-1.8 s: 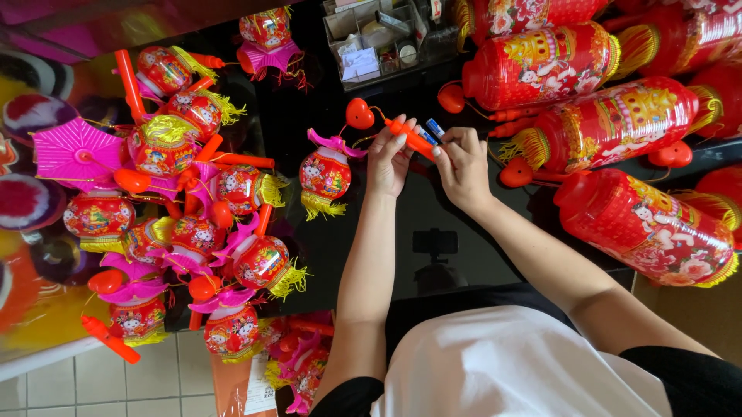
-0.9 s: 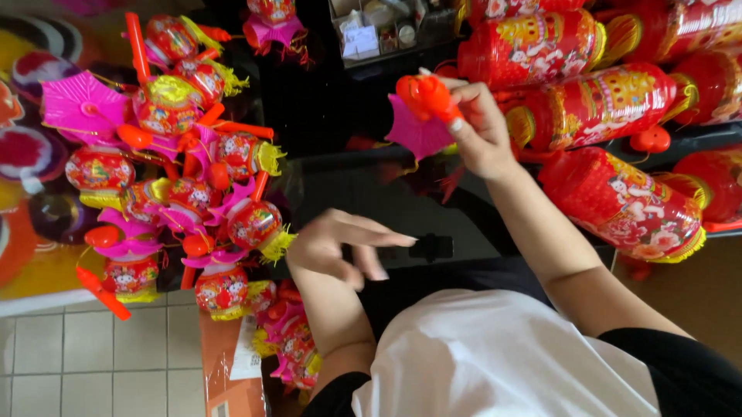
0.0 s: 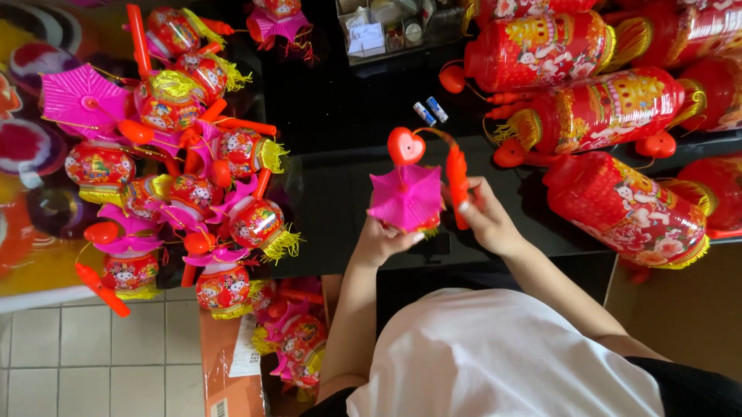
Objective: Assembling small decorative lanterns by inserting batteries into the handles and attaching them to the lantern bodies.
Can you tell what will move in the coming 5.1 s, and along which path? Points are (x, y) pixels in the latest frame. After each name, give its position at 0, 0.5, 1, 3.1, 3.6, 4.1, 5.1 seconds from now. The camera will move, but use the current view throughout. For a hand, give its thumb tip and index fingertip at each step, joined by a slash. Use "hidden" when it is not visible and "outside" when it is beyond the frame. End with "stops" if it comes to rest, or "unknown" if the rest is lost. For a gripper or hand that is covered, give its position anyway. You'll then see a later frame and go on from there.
small red lantern with pink roof and handle: (407, 203) (413, 225) (315, 312) (268, 389) stops
small red lantern with pink roof: (278, 12) hidden hidden (291, 42) (341, 197) (420, 166) (449, 147)
orange-red lantern handle tube: hidden hidden hidden hidden (414, 229) (445, 225) (481, 188)
left hand: (419, 242)/(402, 194) (419, 250)/(407, 222) (310, 327)/(284, 318) (292, 34)/(224, 25) (307, 217)/(292, 183) (391, 179)/(413, 171) (440, 198)/(431, 200)
right hand: (462, 206)/(458, 190) (439, 234)/(430, 210) (329, 301)/(313, 293) (391, 136)/(391, 118) (415, 207)/(420, 113) (444, 179)/(455, 135) (489, 164)/(494, 79)

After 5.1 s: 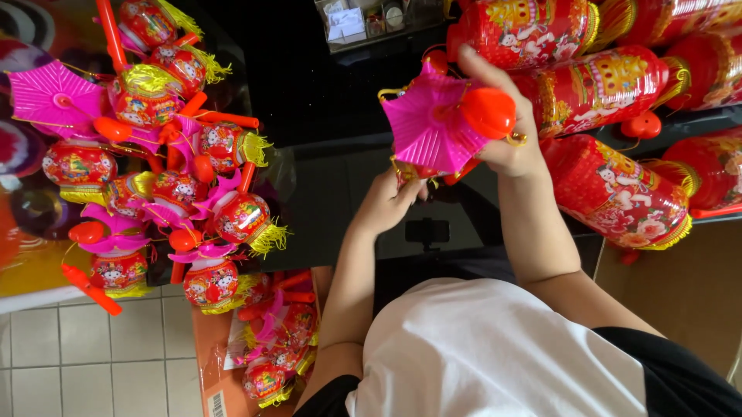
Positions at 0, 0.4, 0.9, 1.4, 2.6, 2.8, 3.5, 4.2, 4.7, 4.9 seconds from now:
small red lantern with pink roof: (431, 130) (356, 168) (363, 139) (307, 103) (331, 115) (336, 116) (358, 133) (350, 80) (339, 94) (348, 91)
orange-red lantern handle tube: (461, 171) (444, 161) (424, 150) (406, 140) (411, 169) (416, 170) (419, 163) (420, 129) (416, 141) (412, 135)
left hand: (425, 183)/(416, 185) (392, 132)/(390, 114) (351, 167)/(332, 95) (374, 161)/(379, 93) (357, 183)/(378, 143) (354, 185)/(375, 148) (369, 181)/(378, 144) (392, 148)/(403, 145) (372, 158)/(371, 76) (370, 148)/(364, 85)
right hand: (469, 146)/(472, 57) (438, 172)/(448, 66) (438, 168)/(442, 98) (402, 133)/(385, 114) (412, 116)/(409, 113) (422, 109)/(420, 108) (401, 177)/(413, 116) (404, 115)/(428, 72) (400, 124)/(408, 81) (408, 103)/(406, 94)

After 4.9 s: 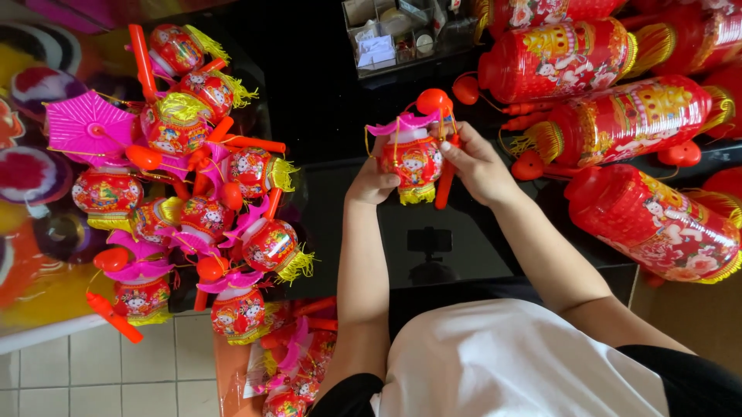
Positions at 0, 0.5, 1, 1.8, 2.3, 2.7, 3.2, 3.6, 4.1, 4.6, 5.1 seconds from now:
small red lantern with pink roof: (412, 156) (373, 156) (384, 172) (393, 188) (368, 175) (338, 172) stops
orange-red lantern handle tube: (446, 174) (468, 144) (465, 163) (466, 158) (457, 156) (452, 155) (453, 151) (440, 147) (452, 144) (459, 140) (453, 143)
left hand: (401, 184)/(395, 121) (379, 196)/(384, 126) (378, 201)/(390, 138) (373, 205)/(394, 146) (358, 154)/(361, 132) (341, 161)/(323, 157) (450, 137)/(454, 132) (416, 133)/(424, 120) (419, 134)/(420, 133) (424, 138)/(426, 124) (420, 133)/(424, 124)
right hand: (443, 142)/(440, 132) (474, 163)/(465, 143) (472, 155)/(455, 148) (465, 157)/(452, 172) (457, 158)/(445, 164) (455, 173)/(452, 150) (462, 158)/(460, 148) (463, 156)/(457, 174) (465, 152)/(467, 144) (478, 141)/(474, 156) (468, 147)/(468, 148)

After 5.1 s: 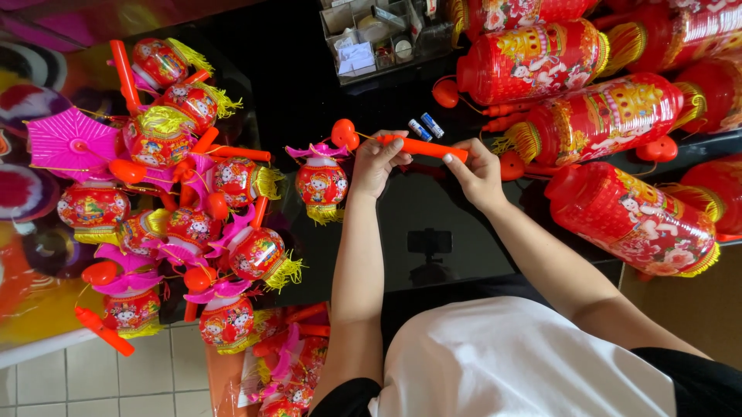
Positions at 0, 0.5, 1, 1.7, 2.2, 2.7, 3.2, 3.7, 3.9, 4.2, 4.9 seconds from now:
small red lantern with pink roof: (321, 183) (321, 183) (321, 183) (321, 183) (321, 183) (304, 195) (301, 195) (303, 190) (304, 186) (311, 175) (313, 170)
orange-red lantern handle tube: (434, 149) (430, 149) (430, 150) (429, 152) (417, 159) (399, 162) (424, 131) (385, 148) (379, 154) (389, 159) (394, 162)
left hand: (401, 141)/(405, 132) (398, 138)/(402, 131) (398, 138)/(401, 130) (399, 138)/(400, 129) (392, 133)/(395, 141) (361, 130)/(366, 152) (363, 129)/(365, 141) (366, 123)/(374, 133) (362, 124)/(370, 132) (380, 126)/(387, 137) (389, 129)/(393, 143)
right hand: (449, 154)/(449, 154) (445, 157)/(449, 150) (443, 158)/(444, 147) (443, 158)/(442, 150) (429, 173)/(425, 160) (406, 170)/(407, 162) (427, 148)/(439, 138) (399, 152)/(401, 148) (416, 126)/(418, 119) (415, 141)/(413, 126) (411, 142)/(414, 137)

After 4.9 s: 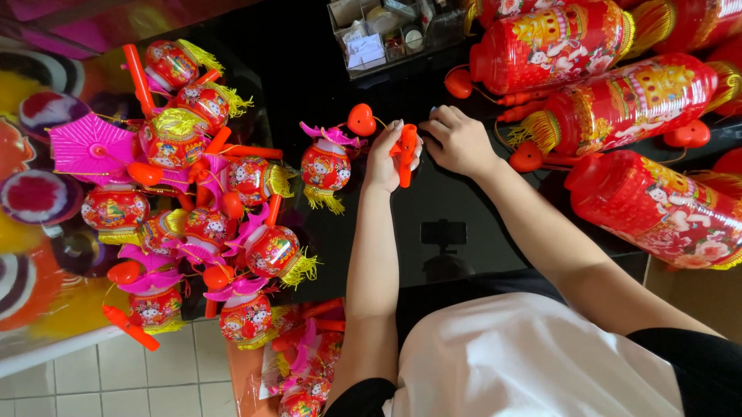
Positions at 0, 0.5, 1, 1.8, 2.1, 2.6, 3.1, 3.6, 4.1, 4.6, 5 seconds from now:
small red lantern with pink roof: (326, 166) (326, 165) (327, 163) (333, 157) (333, 157) (333, 157) (334, 156) (337, 151) (310, 163) (307, 164) (316, 159)
orange-red lantern handle tube: (407, 155) (405, 155) (412, 158) (414, 161) (414, 161) (414, 160) (416, 163) (411, 150) (419, 140) (425, 141) (432, 140)
blue and white battery: (444, 115) (444, 115) (444, 110) (445, 101) (441, 105) (449, 105) (445, 126) (411, 117) (402, 123) hidden hidden
left hand: (401, 121)/(406, 136) (400, 122)/(404, 134) (411, 125)/(412, 136) (417, 128)/(414, 143) (416, 128)/(411, 143) (416, 128)/(412, 144) (423, 129)/(419, 143) (398, 117)/(417, 129) (362, 112)/(381, 125) (393, 117)/(397, 107) (409, 121)/(403, 108)
right hand: (424, 134)/(427, 129) (438, 134)/(437, 109) (444, 114)/(444, 95) (446, 115)/(452, 98) (444, 110)/(448, 101) (451, 108)/(457, 94) (433, 134)/(431, 127) (415, 154)/(421, 108) (428, 155)/(410, 139) (423, 149)/(423, 132) (427, 145)/(430, 130)

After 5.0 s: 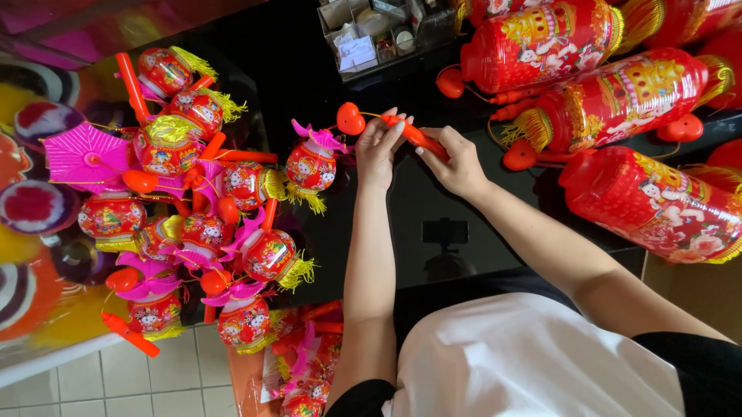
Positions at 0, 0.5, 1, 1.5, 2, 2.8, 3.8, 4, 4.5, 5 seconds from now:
small red lantern with pink roof: (311, 164) (313, 164) (316, 161) (319, 159) (318, 159) (320, 158) (321, 155) (321, 154) (325, 150) (327, 149)
left hand: (402, 124)/(396, 111) (405, 128)/(396, 110) (408, 130)/(399, 116) stops
right hand: (420, 147)/(423, 133) (418, 153)/(422, 134) (419, 152)/(423, 140) (427, 146)/(425, 147) (418, 151)/(419, 139) (428, 141)/(419, 148) (419, 155)/(424, 137) (419, 147)/(420, 142) (429, 136)/(422, 144) (422, 142)/(420, 149)

